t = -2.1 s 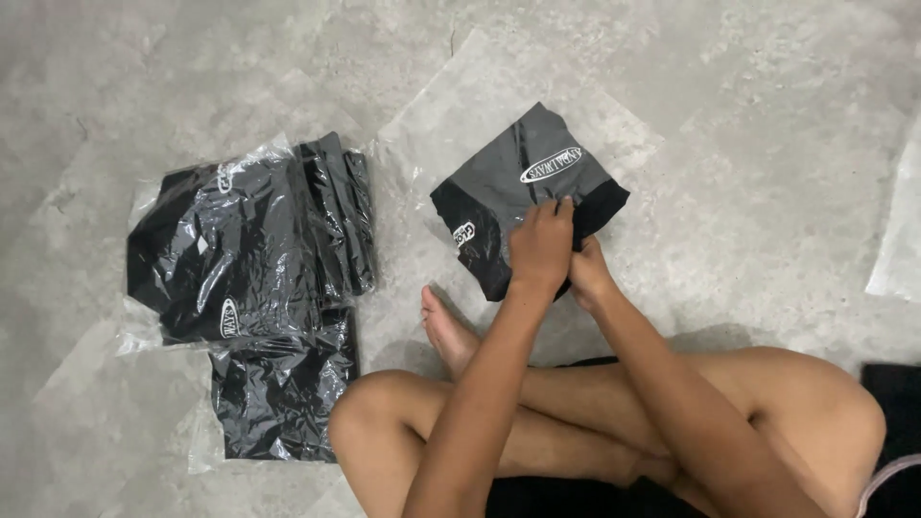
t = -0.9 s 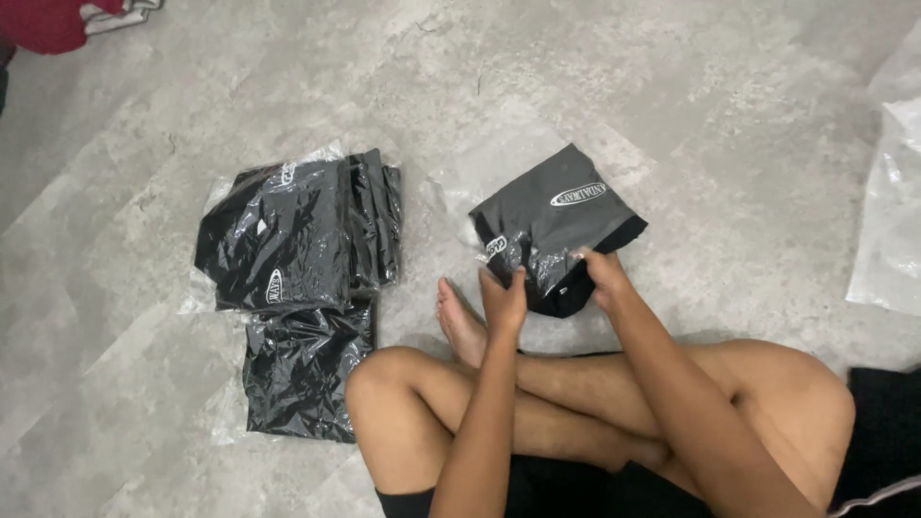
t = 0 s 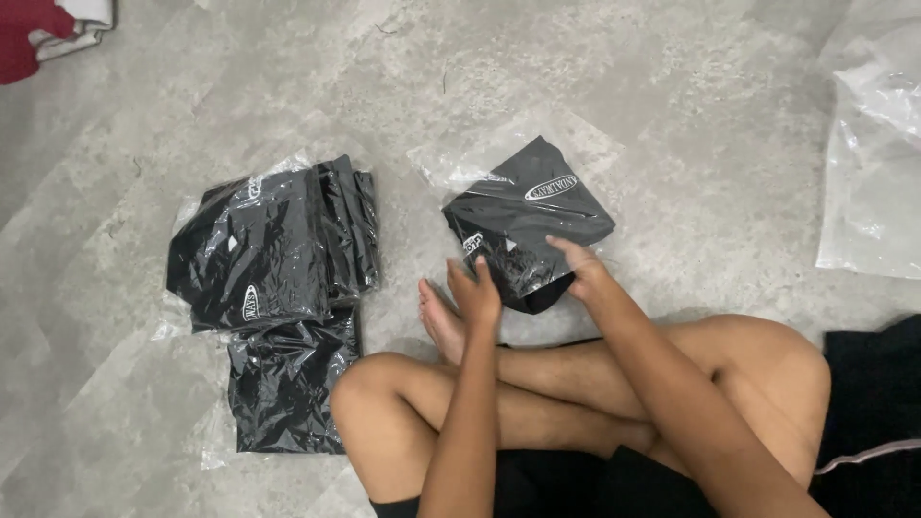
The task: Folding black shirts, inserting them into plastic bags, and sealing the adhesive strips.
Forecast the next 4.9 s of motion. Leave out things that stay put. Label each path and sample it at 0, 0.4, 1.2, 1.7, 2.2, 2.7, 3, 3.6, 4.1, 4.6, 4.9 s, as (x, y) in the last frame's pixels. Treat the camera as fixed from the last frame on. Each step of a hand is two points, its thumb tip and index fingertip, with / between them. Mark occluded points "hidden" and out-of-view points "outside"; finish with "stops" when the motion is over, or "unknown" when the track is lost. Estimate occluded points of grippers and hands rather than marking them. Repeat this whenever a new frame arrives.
folded black shirt: (527, 223) (540, 213) (520, 215) (520, 217) (534, 229) (542, 225) (546, 231) (516, 231) (512, 224) (512, 231) (523, 227)
clear plastic bag: (518, 201) (536, 202) (521, 208) (520, 221) (536, 231) (546, 233) (551, 236) (526, 237) (522, 231) (530, 234) (540, 238)
left hand: (484, 259)/(458, 258) (494, 279)/(505, 280) (611, 269)/(589, 216) (632, 293)/(634, 265) (487, 264)/(475, 262) (486, 257)/(496, 257) (479, 263)/(490, 267) (468, 251)/(470, 263) (480, 274)/(460, 266) (504, 287)/(488, 286) (497, 282)/(472, 267)
right hand: (553, 233)/(549, 242) (561, 227)/(551, 231) (546, 243)/(534, 235) (552, 247)/(538, 233) (563, 242)/(559, 241) (563, 228)/(550, 238) (581, 247)/(575, 246) (545, 248)/(541, 243) (598, 242)/(595, 240) (600, 221)/(620, 187) (603, 255)/(616, 240)

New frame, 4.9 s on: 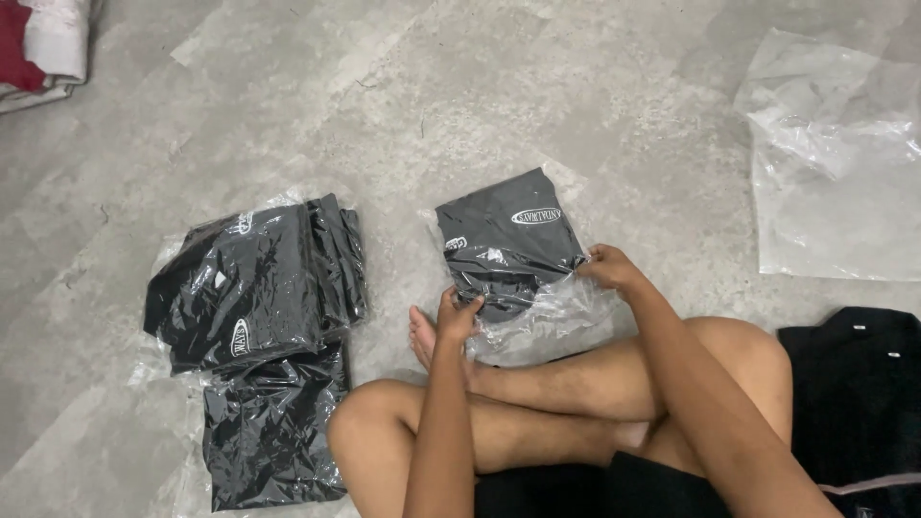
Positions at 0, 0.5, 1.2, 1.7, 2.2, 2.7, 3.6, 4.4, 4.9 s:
folded black shirt: (509, 242) (512, 245) (530, 285) (542, 268) (542, 268) (542, 268) (534, 263) (539, 267) (537, 272)
clear plastic bag: (518, 259) (521, 261) (531, 281) (545, 272) (548, 282) (536, 272) (539, 278) stops
left hand: (482, 298)/(456, 288) (481, 296)/(458, 292) (424, 246)/(435, 258) (488, 209)/(489, 200) (508, 205)/(500, 188) (471, 199)/(472, 197) (471, 233)/(470, 236) (468, 252)/(468, 247) (497, 236)/(490, 218)
right hand: (573, 272)/(582, 261) (571, 249)/(579, 247) (582, 218)/(580, 222) (556, 187)/(562, 162) (573, 175)/(571, 172) (562, 184)/(559, 173) (592, 218)/(589, 222) (601, 227)/(590, 223) (555, 235)/(544, 217)

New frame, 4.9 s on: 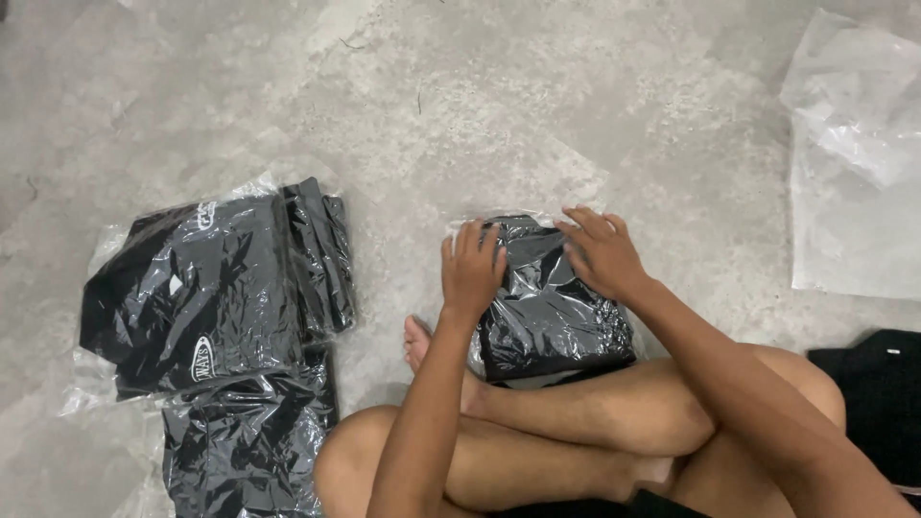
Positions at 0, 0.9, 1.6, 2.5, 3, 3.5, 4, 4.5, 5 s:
folded black shirt: (551, 302) (547, 271) (555, 300) (550, 298) (530, 216) (525, 238) (527, 242) (540, 243) (528, 268)
clear plastic bag: (551, 299) (550, 280) (554, 301) (550, 303) (530, 219) (523, 238) (529, 243) (544, 247) (533, 268)
left hand: (503, 246)/(496, 225) (490, 202)/(492, 196) (491, 248)/(480, 261) (489, 271)/(479, 262) (483, 256)/(476, 268) (505, 289)/(484, 301) (511, 286)/(476, 258) (500, 277)/(451, 276) (506, 309)/(464, 303)
right hand: (568, 249)/(557, 226) (560, 186)/(557, 186) (580, 240)/(581, 229) (589, 255)/(592, 246) (606, 230)/(599, 230) (562, 292)/(582, 273) (540, 302)/(535, 261) (545, 271)/(548, 227) (569, 265)/(568, 218)

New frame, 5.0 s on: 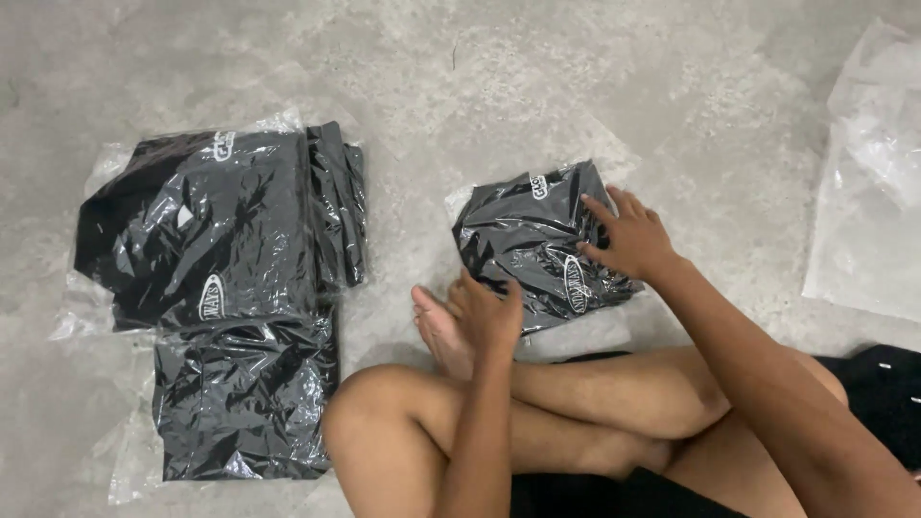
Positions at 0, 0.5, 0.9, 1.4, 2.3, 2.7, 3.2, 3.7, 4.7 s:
folded black shirt: (543, 245) (555, 251) (569, 261) (217, 298) (199, 430) (192, 434) (199, 448) (202, 429) (213, 421)
clear plastic bag: (543, 245) (555, 251) (569, 261) (217, 298) (199, 430) (192, 434) (199, 448) (202, 429) (213, 421)
left hand: (509, 283)/(465, 271) (534, 300)/(492, 304) (543, 291)/(506, 279) (281, 396)/(233, 366) (143, 458)/(111, 450) (151, 451)/(94, 459) (199, 457)/(131, 480) (192, 479)/(133, 495) (246, 485)/(211, 491)
right hand: (580, 247)/(586, 198) (590, 233)/(620, 230) (613, 257)/(621, 234) (398, 226)/(388, 201) (297, 408)/(256, 377) (289, 418)/(246, 372) (222, 457)/(180, 410) (221, 445)/(170, 409) (210, 414)/(182, 365)

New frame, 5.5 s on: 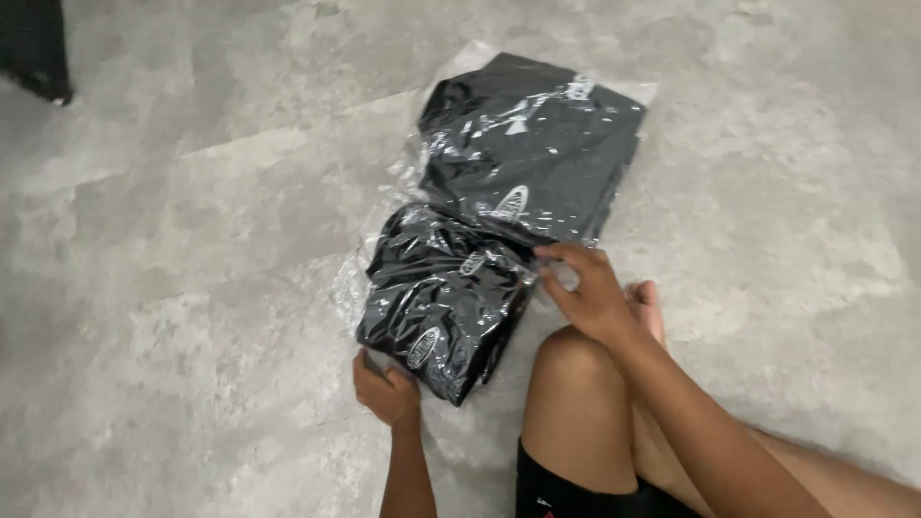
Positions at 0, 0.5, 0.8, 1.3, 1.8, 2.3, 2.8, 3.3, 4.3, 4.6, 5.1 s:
folded black shirt: (442, 302) (479, 293) stops
clear plastic bag: (442, 302) (479, 293) stops
left hand: (393, 372)/(363, 352) (683, 362)/(680, 347) outside outside outside outside outside outside outside outside outside
right hand: (553, 278)/(544, 256) outside outside outside outside outside outside outside outside outside outside

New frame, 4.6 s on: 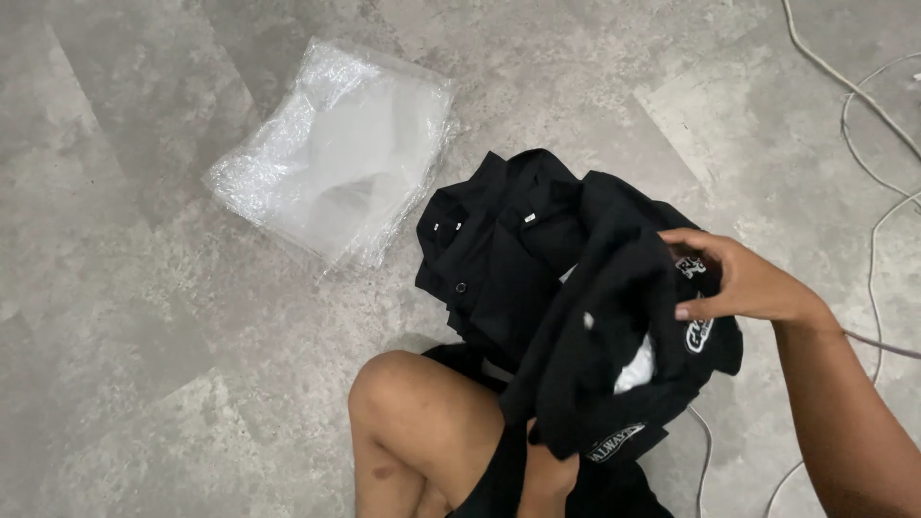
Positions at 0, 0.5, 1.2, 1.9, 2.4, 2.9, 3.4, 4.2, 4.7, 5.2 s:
folded black shirt: (626, 345) (608, 356) (288, 477) (247, 478) (223, 503) (223, 503) (223, 503) (223, 503) (223, 503) (202, 499)
clear plastic bag: hidden hidden (324, 145) (324, 145) (324, 145) (324, 145) (308, 151) (154, 362) (161, 492) (179, 483)
left hand: (579, 398)/(557, 369) (566, 397)/(546, 368) outside outside (239, 438)/(226, 427) (329, 243)/(323, 230) (242, 206)/(240, 204) outside outside outside
right hand: (677, 318)/(642, 243) (663, 317)/(645, 293) (301, 432)/(288, 396) (247, 396)/(244, 362) (320, 215)/(316, 189) (347, 225)/(336, 210) (308, 205)/(285, 173) (244, 344)/(225, 334) (239, 397)/(203, 347) (260, 442)/(272, 402)

